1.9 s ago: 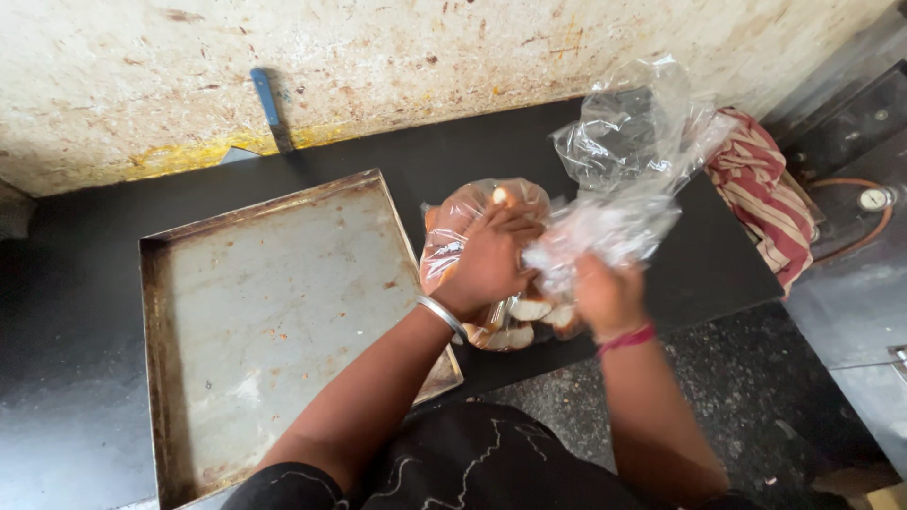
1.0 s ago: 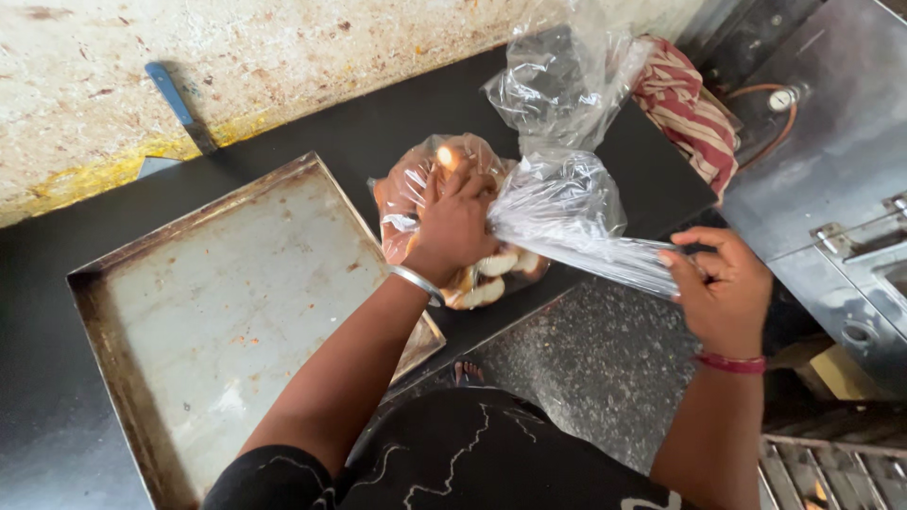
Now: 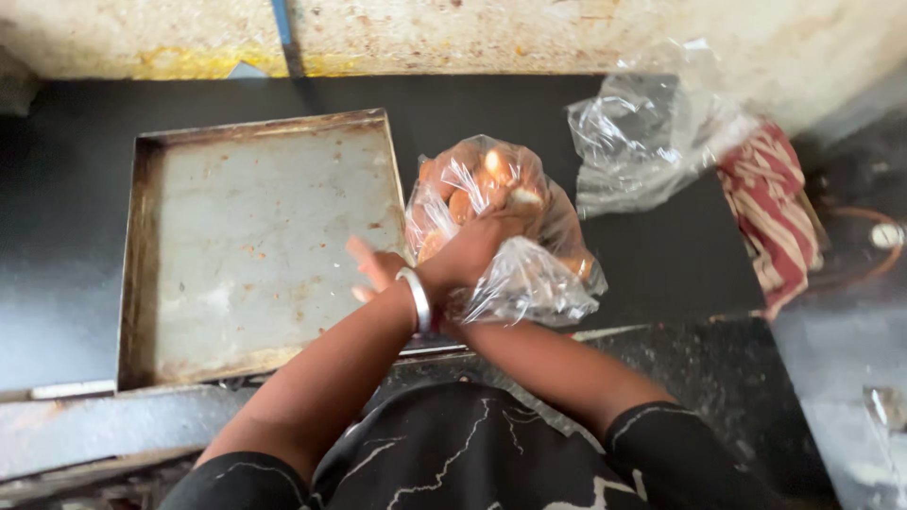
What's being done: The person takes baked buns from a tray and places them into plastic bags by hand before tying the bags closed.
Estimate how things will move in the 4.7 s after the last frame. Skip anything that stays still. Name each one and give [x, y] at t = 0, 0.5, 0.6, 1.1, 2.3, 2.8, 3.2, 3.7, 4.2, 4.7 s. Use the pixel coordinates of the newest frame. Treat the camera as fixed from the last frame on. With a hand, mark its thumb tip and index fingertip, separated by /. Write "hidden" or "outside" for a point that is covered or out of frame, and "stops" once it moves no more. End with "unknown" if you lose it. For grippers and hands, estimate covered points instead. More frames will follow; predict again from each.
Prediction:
clear plastic bag full of buns: [496, 227] [509, 226] [510, 222] [506, 220] [531, 219] stops
left hand: [526, 261]/[531, 232] [528, 247]/[533, 219] [521, 253]/[527, 229] [509, 223]/[506, 204] [520, 221]/[541, 227] [532, 229]/[545, 217] [543, 243]/[546, 221] [534, 241]/[544, 217] [538, 234]/[551, 206] [541, 228]/[548, 213]
right hand: [373, 293]/[366, 279] [520, 212]/[501, 181] [467, 216]/[450, 154] [549, 204]/[548, 197] [524, 269]/[589, 215] [518, 274]/[589, 220] [523, 255]/[582, 212] [534, 257]/[606, 209] [501, 258]/[573, 208] [532, 244]/[596, 203]

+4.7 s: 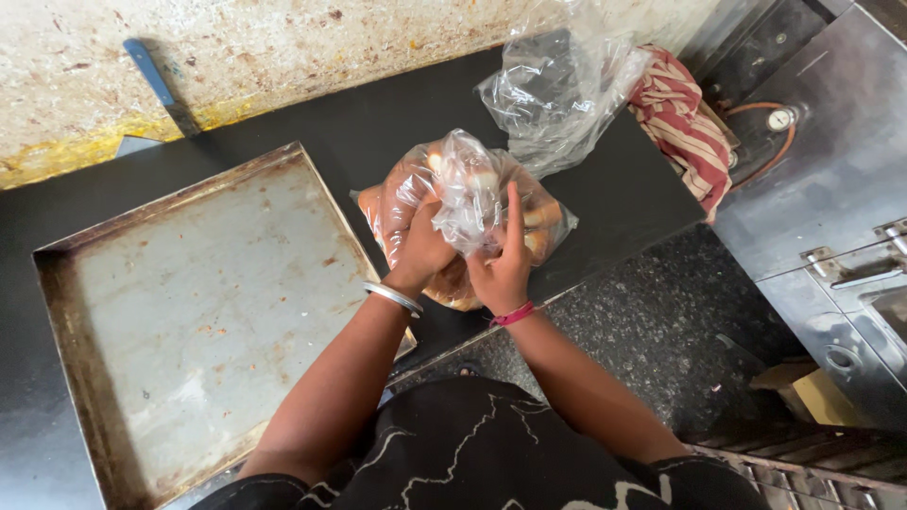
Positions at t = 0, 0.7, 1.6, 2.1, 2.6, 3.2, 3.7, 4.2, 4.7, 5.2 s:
left hand: [473, 224]/[475, 207] [468, 232]/[460, 216] [461, 230]/[470, 217] [455, 228]/[457, 196] [460, 220]/[455, 197] [462, 215]/[457, 196] [462, 215]/[456, 202] [455, 214]/[445, 198] [469, 215]/[459, 197] [454, 212]/[439, 191]
right hand: [469, 243]/[513, 187] [499, 220]/[503, 178] [485, 226]/[499, 170] [484, 227]/[491, 176] [481, 224]/[490, 180] [484, 226]/[505, 180] [472, 234]/[481, 215] [503, 221]/[503, 214] [491, 227]/[496, 220] [520, 192]/[527, 222]

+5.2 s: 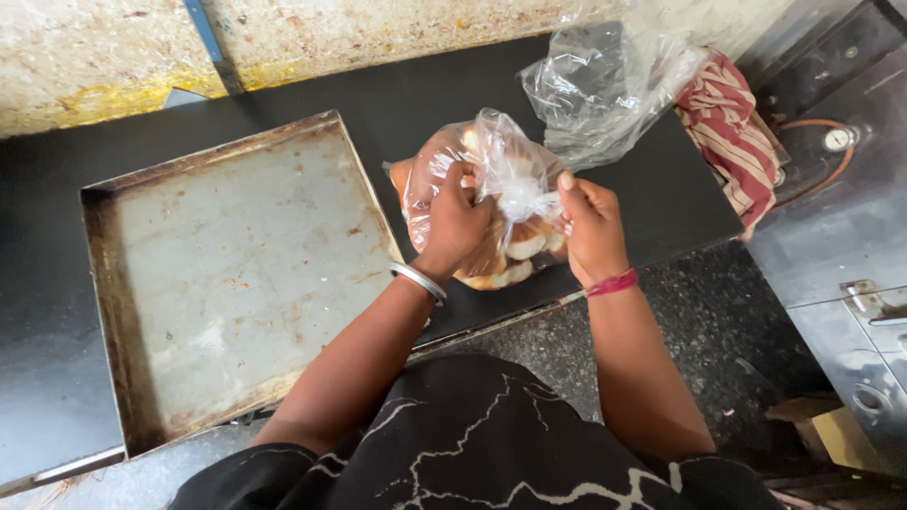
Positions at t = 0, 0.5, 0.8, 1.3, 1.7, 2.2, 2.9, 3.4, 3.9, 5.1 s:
clear plastic bag full of buns: [486, 201] [485, 204] [486, 203] [490, 210] [479, 214] [493, 211] [440, 212] [325, 441] outside [498, 244]
left hand: [490, 196]/[477, 172] [494, 231]/[485, 192] [522, 240]/[526, 194] [535, 209]/[535, 196] [497, 260]/[498, 197] [376, 314]/[372, 312] [344, 407]/[351, 385] outside outside [277, 486]/[282, 433]
right hand: [563, 183]/[565, 215] [564, 211]/[548, 208] [552, 207]/[536, 228] [528, 244]/[531, 264] [527, 243]/[556, 183] [484, 227]/[494, 201] [495, 215]/[494, 174] outside/[291, 484] outside [519, 240]/[516, 213]

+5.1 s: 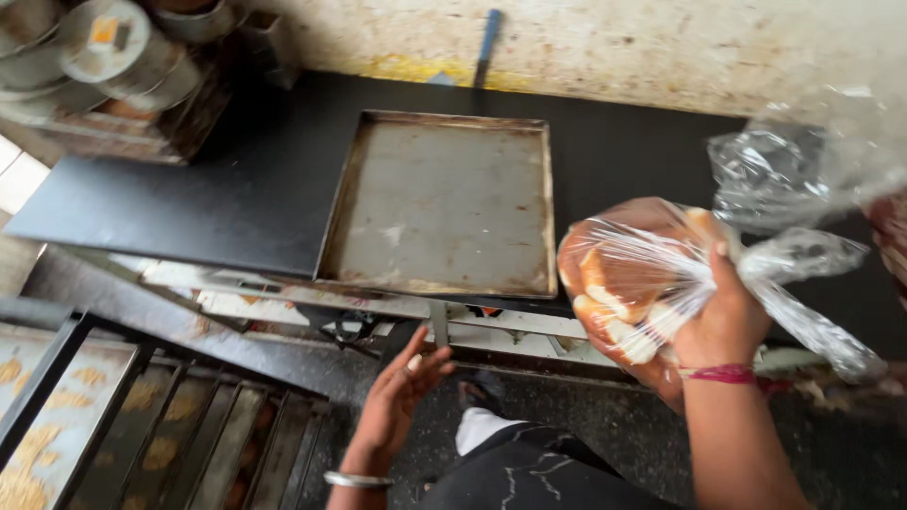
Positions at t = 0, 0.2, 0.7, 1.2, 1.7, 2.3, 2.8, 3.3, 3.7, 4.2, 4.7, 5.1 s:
clear plastic bag full of buns: [648, 286] [708, 316] [906, 354] [905, 416] [858, 358] [800, 177] [749, 175] [749, 175] [749, 175] hidden hidden hidden
loose clear plastic bag: [794, 163] [794, 163] [794, 163] [794, 163] [815, 180] [694, 219] [670, 235] [568, 315] outside outside [558, 479] outside
empty metal baking tray: [445, 203] [445, 203] [445, 203] [445, 203] [445, 203] [445, 203] [445, 203] [445, 203] [436, 217] [457, 256] [447, 425] outside
left hand: [413, 357]/[424, 329] [469, 361]/[482, 336] [654, 279]/[660, 271] [770, 278]/[765, 281] [765, 237]/[774, 211] [663, 310]/[658, 291] [639, 334]/[631, 322] [522, 394]/[525, 378] outside outside outside outside
right hand: [717, 244]/[716, 228] [832, 284]/[808, 265] outside outside outside outside/[906, 155] [787, 252]/[800, 222] [639, 311]/[616, 288] [517, 283]/[524, 265] [541, 321]/[528, 288] [574, 351]/[526, 327] [498, 382]/[463, 382]

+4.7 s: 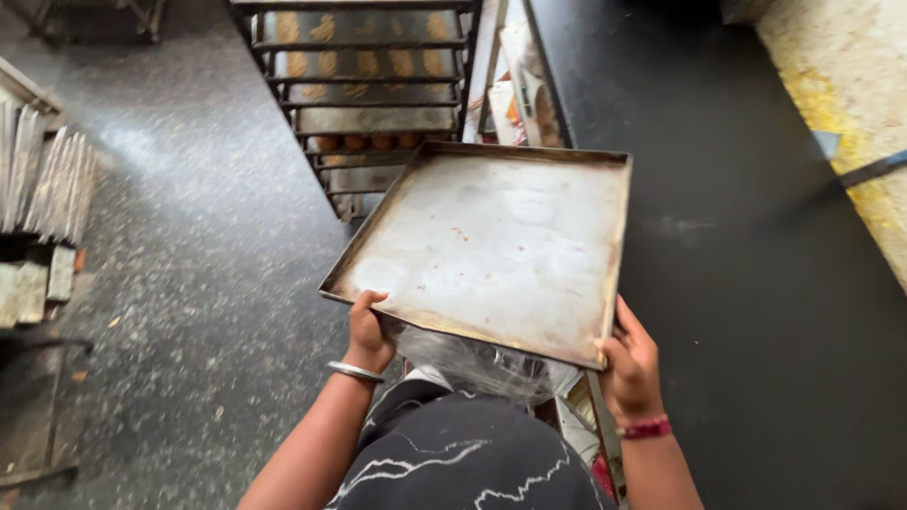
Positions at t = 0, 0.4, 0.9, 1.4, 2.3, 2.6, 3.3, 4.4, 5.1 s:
loose clear plastic bag: [475, 368] [443, 363] [355, 307] [316, 280] [348, 249] [332, 259] [304, 282] [302, 272] [283, 283]
empty metal baking tray: [489, 248] [419, 278] [368, 232] [353, 200] [374, 172] [368, 191] [348, 200] hidden hidden
metal baking tray with rows of buns: [368, 142] [368, 142] [368, 142] [368, 142] [368, 142] [368, 142] [368, 142] [363, 191] [396, 217]
oval golden bun: [327, 142] [327, 142] [327, 142] [327, 142] [327, 142] [327, 142] [327, 142] [327, 142] [321, 250]
oval golden bun: [354, 142] [354, 142] [354, 142] [354, 142] [354, 142] [354, 142] [354, 142] [354, 142] [361, 251]
left hand: [383, 289]/[399, 286] [342, 329]/[348, 328] [308, 250]/[315, 255] [319, 236]/[315, 251] [345, 235]/[329, 232] [340, 246]/[324, 245] [302, 272]/[296, 271] [307, 267]/[300, 266] [309, 280]/[320, 264]
right hand: [600, 340]/[604, 292] [539, 298]/[527, 271] [450, 257]/[444, 253] [432, 218]/[426, 216] [406, 154]/[408, 153] [415, 203]/[417, 212] [370, 197]/[360, 202] [387, 210]/[386, 217] [443, 279]/[440, 273]

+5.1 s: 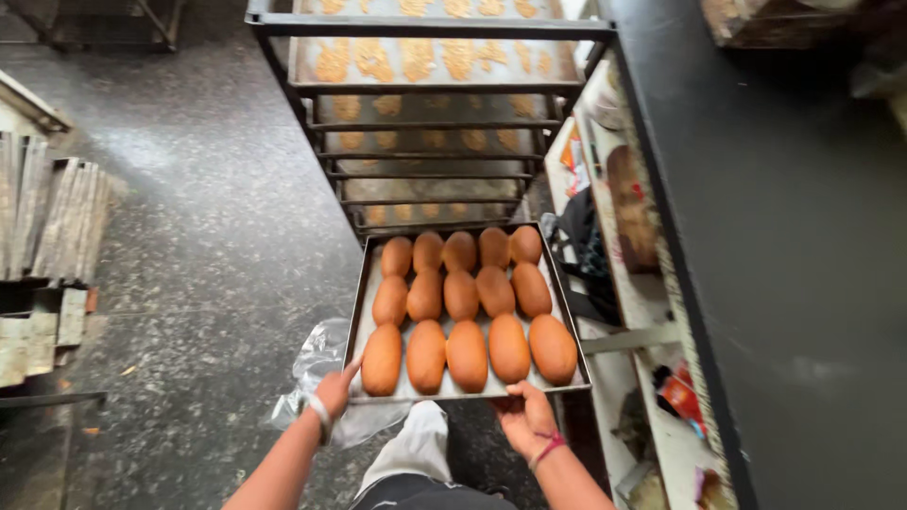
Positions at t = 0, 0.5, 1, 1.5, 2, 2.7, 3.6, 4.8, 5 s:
loose clear plastic bag: [329, 385] [478, 474] [618, 449] [742, 373] [776, 303] outside outside outside outside
metal baking tray with rows of buns: [462, 309] [621, 335] [837, 456] outside stops
oval golden bun: [381, 360] [491, 394] [698, 394] [863, 324] [863, 324] [863, 324] outside outside outside
oval golden bun: [425, 356] [550, 407] [734, 448] [889, 373] [889, 373] [889, 373] [889, 373] outside outside
left hand: [355, 375]/[366, 352] [443, 401]/[452, 384] [658, 354]/[649, 372] [853, 302]/[820, 286] outside [878, 238]/outside outside [857, 206]/[900, 173] [882, 202]/outside
right hand: [515, 385]/[509, 376] [664, 503]/[653, 478] outside outside [811, 387]/[874, 350] outside outside/[905, 315] [896, 377]/outside outside

